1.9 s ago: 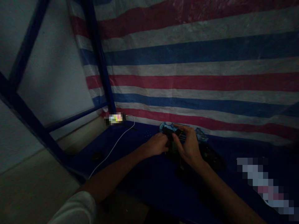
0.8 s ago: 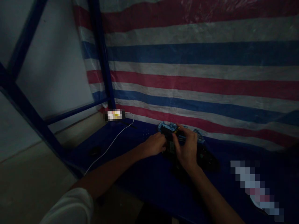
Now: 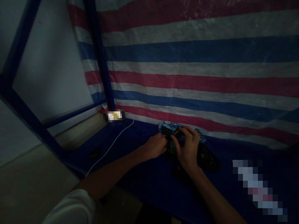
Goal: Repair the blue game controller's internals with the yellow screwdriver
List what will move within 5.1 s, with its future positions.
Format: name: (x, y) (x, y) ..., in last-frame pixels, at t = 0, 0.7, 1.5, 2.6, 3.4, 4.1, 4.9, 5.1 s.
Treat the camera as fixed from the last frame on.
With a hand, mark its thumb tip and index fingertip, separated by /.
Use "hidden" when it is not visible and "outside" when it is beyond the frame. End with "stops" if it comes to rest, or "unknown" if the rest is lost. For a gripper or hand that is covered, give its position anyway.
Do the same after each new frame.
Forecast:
black and yellow screwdriver: (176, 134) (177, 134) (186, 134) (187, 136) (186, 135) stops
left hand: (165, 148)/(165, 148) (166, 147)/(166, 147) (161, 140)/(162, 140) (148, 147)/(147, 147) (143, 145)/(143, 145) (143, 142)/(144, 142) (144, 144)/(144, 145) (145, 144)/(143, 145)
right hand: (174, 136)/(179, 127) (175, 136)/(180, 125) (186, 133)/(198, 124) (184, 134)/(196, 125) (184, 134)/(196, 125) (183, 134)/(193, 126) stops

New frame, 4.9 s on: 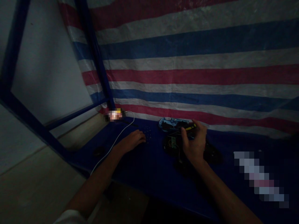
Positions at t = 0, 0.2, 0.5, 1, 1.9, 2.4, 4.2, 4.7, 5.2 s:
black and yellow screwdriver: (184, 130) (184, 130) (183, 130) (186, 131) (200, 125) (205, 127) (211, 133) (218, 129) (214, 130)
left hand: (145, 140)/(145, 142) (146, 141)/(145, 142) (147, 137)/(145, 139) (147, 133)/(145, 136) (164, 126)/(166, 127) (163, 131)/(164, 130) (156, 130)/(155, 129) (142, 118)/(141, 117) (146, 122)/(145, 121)
right hand: (182, 129)/(192, 120) (182, 129)/(192, 120) (182, 129)/(191, 120) (186, 129)/(194, 119) (205, 120)/(206, 114) (209, 125)/(212, 118) (214, 119)/(214, 116) (217, 120)/(217, 125) (214, 125)/(211, 127)

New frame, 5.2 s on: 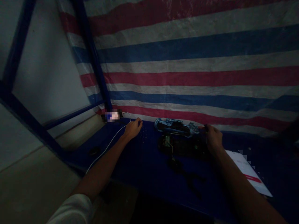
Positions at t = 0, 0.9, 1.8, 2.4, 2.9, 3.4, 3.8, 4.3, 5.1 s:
black and yellow screwdriver: (206, 129) (204, 135) (207, 133) (205, 133) (195, 126) (177, 124) (176, 125) (179, 125) (179, 126)
tiny metal screw: hidden hidden hidden hidden (157, 128) (158, 133) stops
left hand: (142, 122)/(141, 122) (147, 132)/(144, 134) (143, 143)/(144, 143) (155, 135)/(155, 135) (156, 130)/(157, 129) (158, 134)/(158, 131) (159, 135)/(160, 133) stops
right hand: (206, 125)/(203, 127) (206, 126)/(204, 127) (207, 128)/(208, 128) (209, 127)/(207, 128) (201, 117)/(200, 122) (181, 117)/(182, 119) (181, 120)/(182, 121) (183, 120)/(183, 122) (183, 121)/(184, 123)

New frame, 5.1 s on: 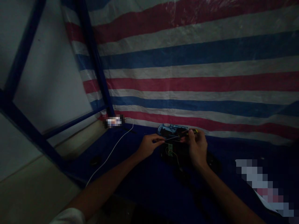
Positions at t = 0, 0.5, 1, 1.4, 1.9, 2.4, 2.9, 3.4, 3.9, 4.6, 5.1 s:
black and yellow screwdriver: (185, 134) (181, 134) (181, 133) (180, 129) (181, 131) (181, 132) (181, 132) (181, 133) stops
left hand: (164, 141)/(165, 140) (163, 141)/(165, 141) (164, 142)/(165, 141) (163, 138)/(163, 137) (164, 138)/(162, 137) (163, 137)/(161, 136) (164, 137)/(161, 136) (164, 137)/(161, 136) (165, 138)/(162, 137) (163, 137)/(161, 136) (164, 139)/(162, 138)
right hand: (189, 129)/(190, 131) (186, 128)/(186, 128) (185, 129)/(185, 126) (183, 122)/(183, 123) (185, 126)/(186, 127) (184, 129)/(186, 126) (185, 128)/(187, 127) (184, 128)/(187, 129) stops

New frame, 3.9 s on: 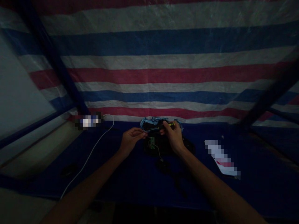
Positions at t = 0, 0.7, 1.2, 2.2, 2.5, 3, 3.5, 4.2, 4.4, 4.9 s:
black and yellow screwdriver: (162, 127) (161, 128) (162, 127) (153, 122) (152, 124) stops
left hand: (147, 133)/(144, 132) (145, 132)/(143, 131) (145, 134)/(144, 133) (149, 139)/(149, 135) (149, 141)/(150, 138) (149, 142)/(149, 138) (148, 143)/(148, 139) stops
right hand: (163, 121)/(167, 124) (163, 122)/(166, 125) (163, 121)/(166, 123) (149, 122)/(150, 115) (149, 123)/(149, 116) (148, 124)/(148, 117) (146, 126)/(147, 118) stops

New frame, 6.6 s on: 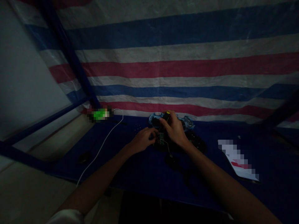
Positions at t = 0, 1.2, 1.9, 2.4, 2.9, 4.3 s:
black and yellow screwdriver: (164, 119) (172, 119) (174, 121) stops
tiny metal screw: hidden (153, 125) (156, 125) (156, 130) stops
left hand: (156, 139)/(158, 135) (154, 125)/(152, 124) (156, 126)/(154, 124) (157, 128)/(155, 126) (158, 129)/(156, 127) (158, 130)/(158, 129)
right hand: (161, 119)/(163, 113) (170, 116)/(172, 113) (172, 116)/(175, 114) (175, 116)/(179, 114) (177, 115)/(181, 115) (175, 116)/(179, 116)

